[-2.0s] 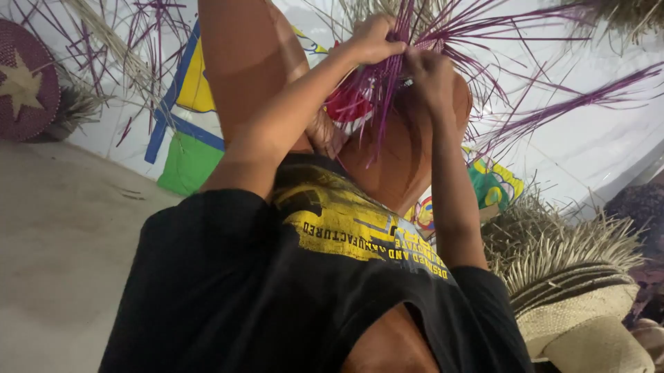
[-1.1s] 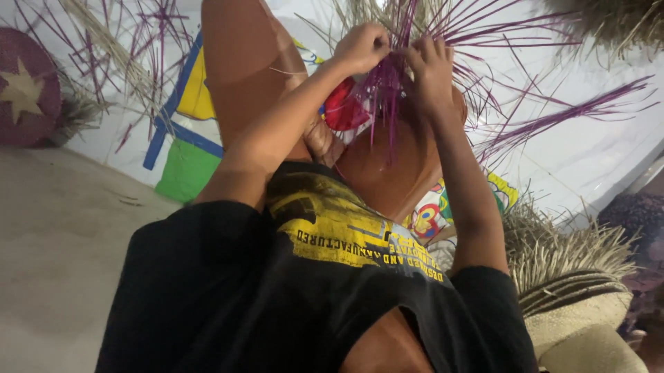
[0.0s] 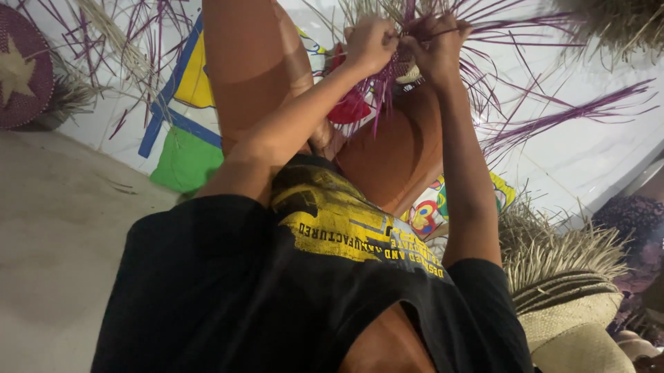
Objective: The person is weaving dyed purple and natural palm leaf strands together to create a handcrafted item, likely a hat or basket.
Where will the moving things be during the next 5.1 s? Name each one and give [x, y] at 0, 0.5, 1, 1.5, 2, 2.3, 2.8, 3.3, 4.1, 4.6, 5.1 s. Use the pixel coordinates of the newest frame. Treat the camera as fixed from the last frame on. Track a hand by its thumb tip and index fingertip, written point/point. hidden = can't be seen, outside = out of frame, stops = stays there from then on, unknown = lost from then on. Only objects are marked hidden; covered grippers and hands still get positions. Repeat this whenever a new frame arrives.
left hand: [393, 40]/[392, 37] [396, 48]/[396, 46] [400, 49]/[393, 54] [398, 52]/[398, 52] [403, 49]/[396, 52] [403, 52]/[404, 49] [403, 48]/[403, 44] [405, 48]/[401, 49] [405, 43]/[397, 45] [410, 43]/[407, 45] [410, 53]/[402, 54]
right hand: [404, 42]/[409, 32] [412, 41]/[412, 49] [402, 49]/[408, 52] [400, 52]/[402, 57] [410, 56]/[407, 57] [410, 43]/[418, 41] [412, 51]/[416, 47] [419, 56]/[412, 53] [412, 47]/[421, 45] [414, 56]/[414, 50] [422, 47]/[424, 44]

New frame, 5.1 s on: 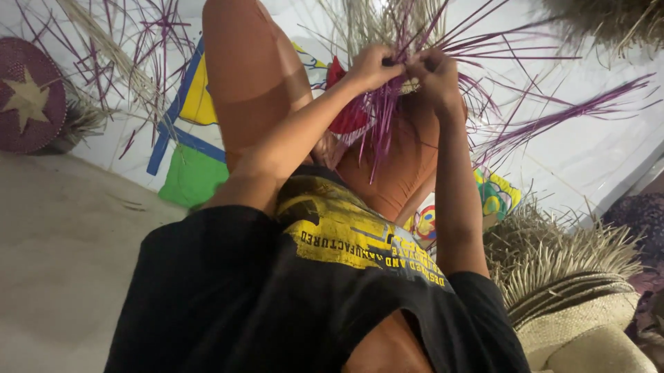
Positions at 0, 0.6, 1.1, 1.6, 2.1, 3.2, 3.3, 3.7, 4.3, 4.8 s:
left hand: [401, 70]/[393, 71] [408, 56]/[402, 62] [411, 60]/[400, 77] [403, 73]/[404, 63] [409, 76]/[392, 72] [403, 76]/[393, 72] [406, 78]/[393, 68] [407, 76]/[392, 78] [403, 73]/[400, 75] [397, 77]/[393, 66]
right hand: [411, 66]/[412, 63] [408, 79]/[399, 84] [407, 85]/[398, 87] [409, 84]/[401, 83] [406, 84]/[399, 81] [409, 73]/[407, 62] [406, 80]/[408, 70] [414, 71]/[417, 67] [405, 86]/[404, 88] [410, 86]/[409, 87]

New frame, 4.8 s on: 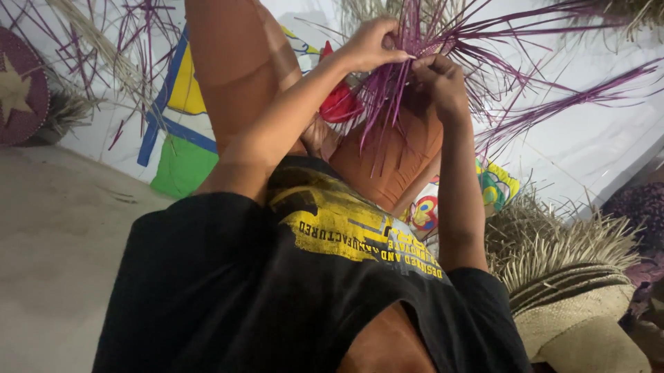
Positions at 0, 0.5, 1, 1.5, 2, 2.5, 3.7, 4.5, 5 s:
left hand: [402, 58]/[398, 45] [398, 50]/[396, 49] [404, 40]/[400, 41] [402, 45]/[402, 44] [405, 48]/[407, 48] [412, 51]/[411, 50] [411, 52]/[411, 49] [421, 51]/[412, 53] [423, 47]/[424, 49]
right hand: [416, 67]/[415, 68] [424, 67]/[423, 67] [428, 55]/[432, 44] [421, 37]/[428, 31] [416, 45]/[427, 47] [420, 43]/[423, 38] [418, 35]/[423, 35] [415, 44]/[431, 42] [423, 41]/[428, 47]

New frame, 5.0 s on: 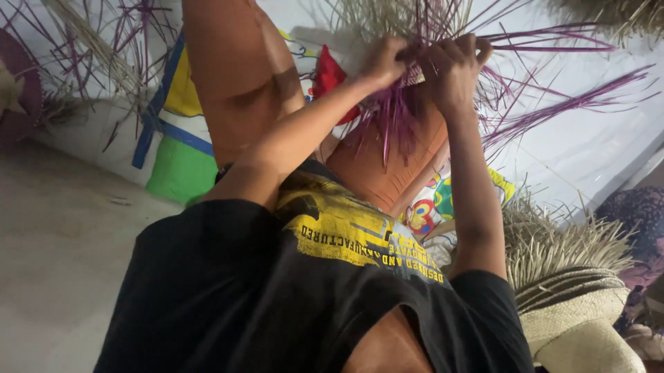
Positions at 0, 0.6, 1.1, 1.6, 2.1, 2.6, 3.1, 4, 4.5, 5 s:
left hand: [420, 54]/[421, 57] [411, 57]/[410, 55] [408, 56]/[407, 56] [404, 61]/[405, 59] [406, 60]/[403, 62] [400, 61]/[397, 65] [409, 64]/[412, 61] [407, 53]/[406, 53] [404, 51]/[398, 57] [401, 53]/[400, 57]
right hand: [420, 49]/[425, 55] [414, 59]/[421, 57] [411, 57]/[418, 57] [420, 58]/[422, 54] [417, 59]/[421, 54] [411, 64]/[411, 63] [421, 50]/[421, 55] [415, 47]/[418, 45] [420, 48]/[421, 43] [414, 60]/[414, 51]

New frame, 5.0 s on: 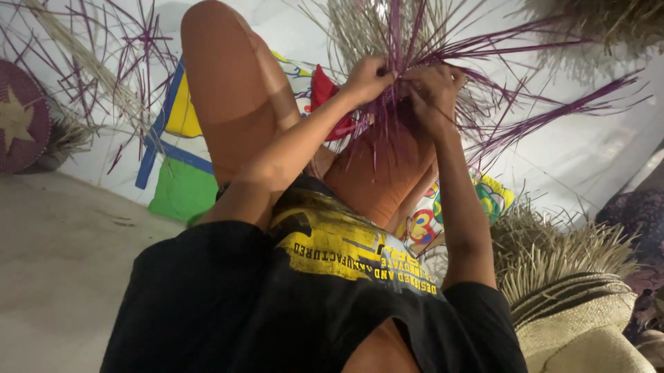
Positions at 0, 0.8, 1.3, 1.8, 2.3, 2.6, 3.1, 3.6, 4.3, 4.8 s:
left hand: [392, 77]/[392, 81] [395, 80]/[385, 86] [390, 75]/[393, 77] [389, 71]/[386, 75] [392, 75]/[392, 76] [396, 76]/[395, 74] [392, 77]/[389, 75] [396, 78]/[393, 79] [404, 77]/[396, 78] [397, 63]/[388, 75]
right hand: [405, 86]/[403, 78] [414, 68]/[404, 62] [401, 74]/[404, 67] [401, 95]/[398, 91] [395, 109]/[390, 105] [390, 98]/[405, 82] [409, 70]/[408, 63] [397, 66]/[403, 63] [401, 98]/[404, 91] [371, 161]/[360, 129]

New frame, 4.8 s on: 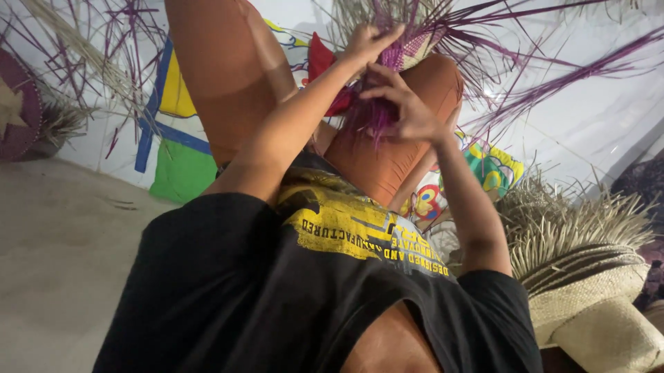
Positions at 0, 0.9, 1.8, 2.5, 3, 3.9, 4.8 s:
purple and natural palm leaf weaving: [407, 44] [401, 56] [408, 58] [402, 61] [403, 57] [396, 55] [398, 54]
left hand: [400, 33]/[390, 48] [396, 60]/[390, 60] [405, 55]/[391, 64] [384, 66]/[382, 60] [384, 53]/[384, 58] [379, 49]/[380, 55] [389, 48]/[390, 48]
right hand: [373, 137]/[360, 103] [404, 60]/[402, 55] [418, 74]/[413, 80] [404, 69]/[400, 73] [406, 65]/[399, 70] [390, 51]/[389, 49] [392, 44]/[398, 41]

